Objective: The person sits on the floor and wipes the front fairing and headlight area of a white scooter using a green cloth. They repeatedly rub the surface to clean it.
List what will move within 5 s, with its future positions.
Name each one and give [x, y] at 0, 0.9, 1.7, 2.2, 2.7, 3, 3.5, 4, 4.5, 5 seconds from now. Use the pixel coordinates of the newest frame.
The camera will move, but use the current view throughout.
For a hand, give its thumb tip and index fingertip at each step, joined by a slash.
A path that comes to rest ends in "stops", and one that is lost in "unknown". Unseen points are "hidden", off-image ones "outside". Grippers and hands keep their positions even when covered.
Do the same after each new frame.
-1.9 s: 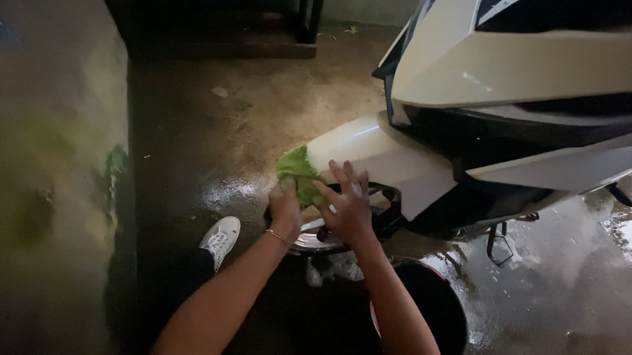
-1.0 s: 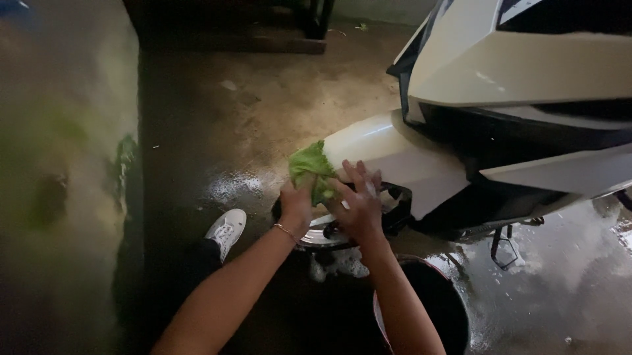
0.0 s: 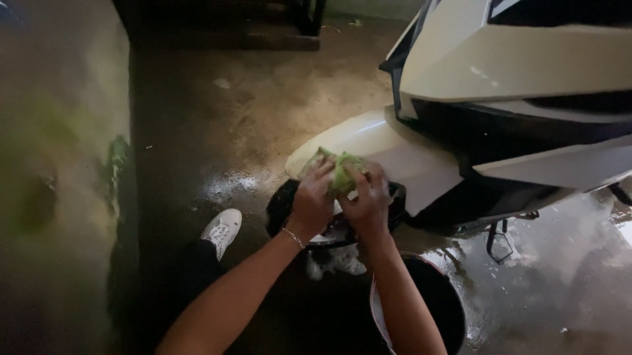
green cloth: [338, 170] [368, 150] [362, 154] [370, 148] [400, 162] [368, 160] [357, 164] [409, 166] [384, 159] [386, 161]
left hand: [335, 187]/[341, 172] [342, 191]/[341, 159] [343, 194]/[343, 161] [344, 194]/[340, 160] [343, 194]/[343, 157] [344, 196]/[342, 158] [339, 194]/[337, 159] [342, 195]/[341, 155] stops
right hand: [340, 182]/[346, 161] [353, 171]/[376, 152] [374, 178]/[375, 163] [372, 178]/[382, 155] [395, 172]/[412, 162] [359, 177]/[371, 164] [361, 184]/[361, 154] [415, 173]/[420, 170] [365, 171]/[395, 142] [382, 176]/[396, 148]

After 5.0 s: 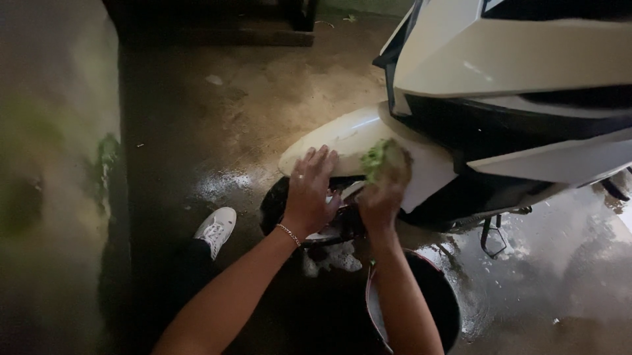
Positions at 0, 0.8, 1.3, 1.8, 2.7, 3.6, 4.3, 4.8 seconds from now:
green cloth: [380, 159] [393, 152] [344, 169] [337, 167] [368, 179] [358, 170] [360, 164] [360, 149]
left hand: [336, 195]/[336, 152] [336, 193]/[333, 151] [337, 186]/[331, 158] [321, 172]/[321, 155] [341, 176]/[329, 166] [346, 176]/[339, 173] [338, 179]/[345, 156] [335, 175]/[334, 147]
right hand: [376, 174]/[391, 146] [373, 172]/[383, 145] [342, 174]/[346, 157] [369, 182]/[368, 164] [394, 171]/[388, 166] [372, 177]/[378, 155] [380, 177]/[387, 155] [348, 179]/[358, 151]

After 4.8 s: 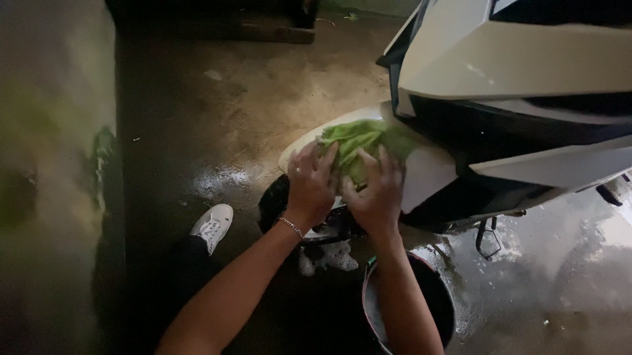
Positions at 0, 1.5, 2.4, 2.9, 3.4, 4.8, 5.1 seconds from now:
green cloth: [363, 146] [377, 139] [357, 149] [392, 142] [370, 142] [363, 159] [359, 166]
left hand: [338, 172]/[337, 143] [335, 174]/[336, 151] [341, 186]/[331, 164] [348, 179]/[343, 149] [347, 178]/[337, 145] [344, 188]/[343, 153] [341, 188]/[333, 164]
right hand: [351, 176]/[362, 149] [364, 175]/[367, 151] [359, 184]/[357, 163] [359, 179]/[391, 147] [360, 177]/[363, 170] [364, 188]/[367, 188] [361, 191]/[364, 171]

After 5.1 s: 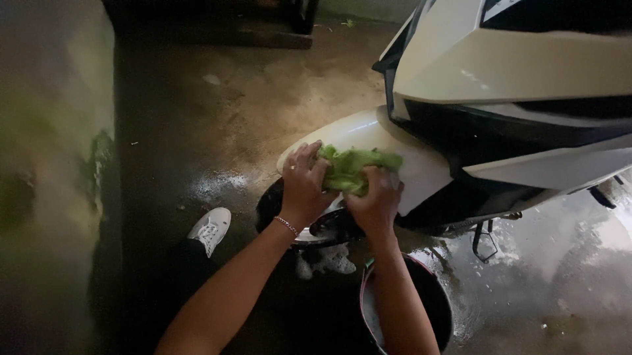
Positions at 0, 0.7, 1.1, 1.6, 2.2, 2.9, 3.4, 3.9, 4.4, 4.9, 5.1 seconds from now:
green cloth: [355, 168] [385, 150] [393, 159] [373, 152] [358, 155] [357, 159] [352, 160] [348, 157] [344, 154] stops
left hand: [337, 189]/[329, 166] [338, 185]/[335, 146] [337, 185]/[333, 146] [335, 187]/[333, 143] [340, 182]/[338, 148] [330, 184]/[337, 158] [328, 180]/[339, 161] [336, 183]/[340, 158] [340, 186]/[338, 152] [331, 179]/[339, 153] [331, 175]/[341, 155]
right hand: [357, 192]/[360, 173] [378, 168]/[397, 145] [399, 173]/[394, 165] [359, 179]/[365, 148] [362, 173]/[361, 167] [376, 179]/[376, 161] [375, 181]/[385, 157] [364, 190]/[369, 185] [350, 187]/[359, 193] [342, 185]/[349, 195] [344, 185]/[346, 193]

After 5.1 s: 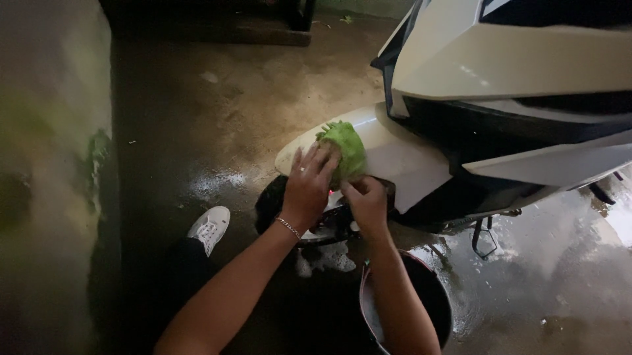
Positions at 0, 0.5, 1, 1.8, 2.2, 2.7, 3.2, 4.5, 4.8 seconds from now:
green cloth: [344, 151] [350, 152] [352, 153] [370, 171] [366, 174] [349, 161] [359, 162] [365, 173] [369, 170]
left hand: [330, 173]/[340, 153] [335, 177]/[345, 156] [336, 180]/[349, 158] [352, 190]/[358, 183] [349, 187]/[358, 177] [332, 180]/[338, 148] [333, 185]/[344, 159] [345, 177]/[345, 179] [349, 183]/[354, 175]
right hand: [343, 182]/[345, 191] [338, 171]/[329, 164] [344, 169]/[338, 164] [375, 180]/[383, 177] [364, 180]/[371, 173] [355, 174]/[368, 169] [384, 175]/[389, 180] [373, 176]/[374, 173] [373, 184]/[365, 167]

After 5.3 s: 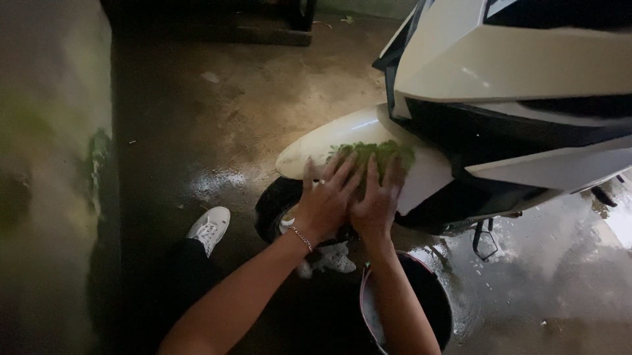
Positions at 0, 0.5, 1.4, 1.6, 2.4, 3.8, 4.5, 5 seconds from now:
green cloth: [372, 163] [358, 167] [373, 164] [359, 166] [372, 162] [373, 156] [384, 162] [385, 160]
left hand: [349, 184]/[363, 168] [340, 178]/[345, 173] [346, 174]/[353, 164] [341, 171]/[342, 167] [344, 180]/[354, 168] [343, 188]/[360, 159] [351, 188]/[364, 172] [354, 189]/[364, 175]
right hand: [355, 182]/[374, 155] [355, 182]/[358, 171] [377, 179]/[378, 167] [371, 176]/[365, 171] [352, 181]/[374, 160] [364, 181]/[380, 144] [373, 174]/[393, 159] [377, 174]/[397, 153]

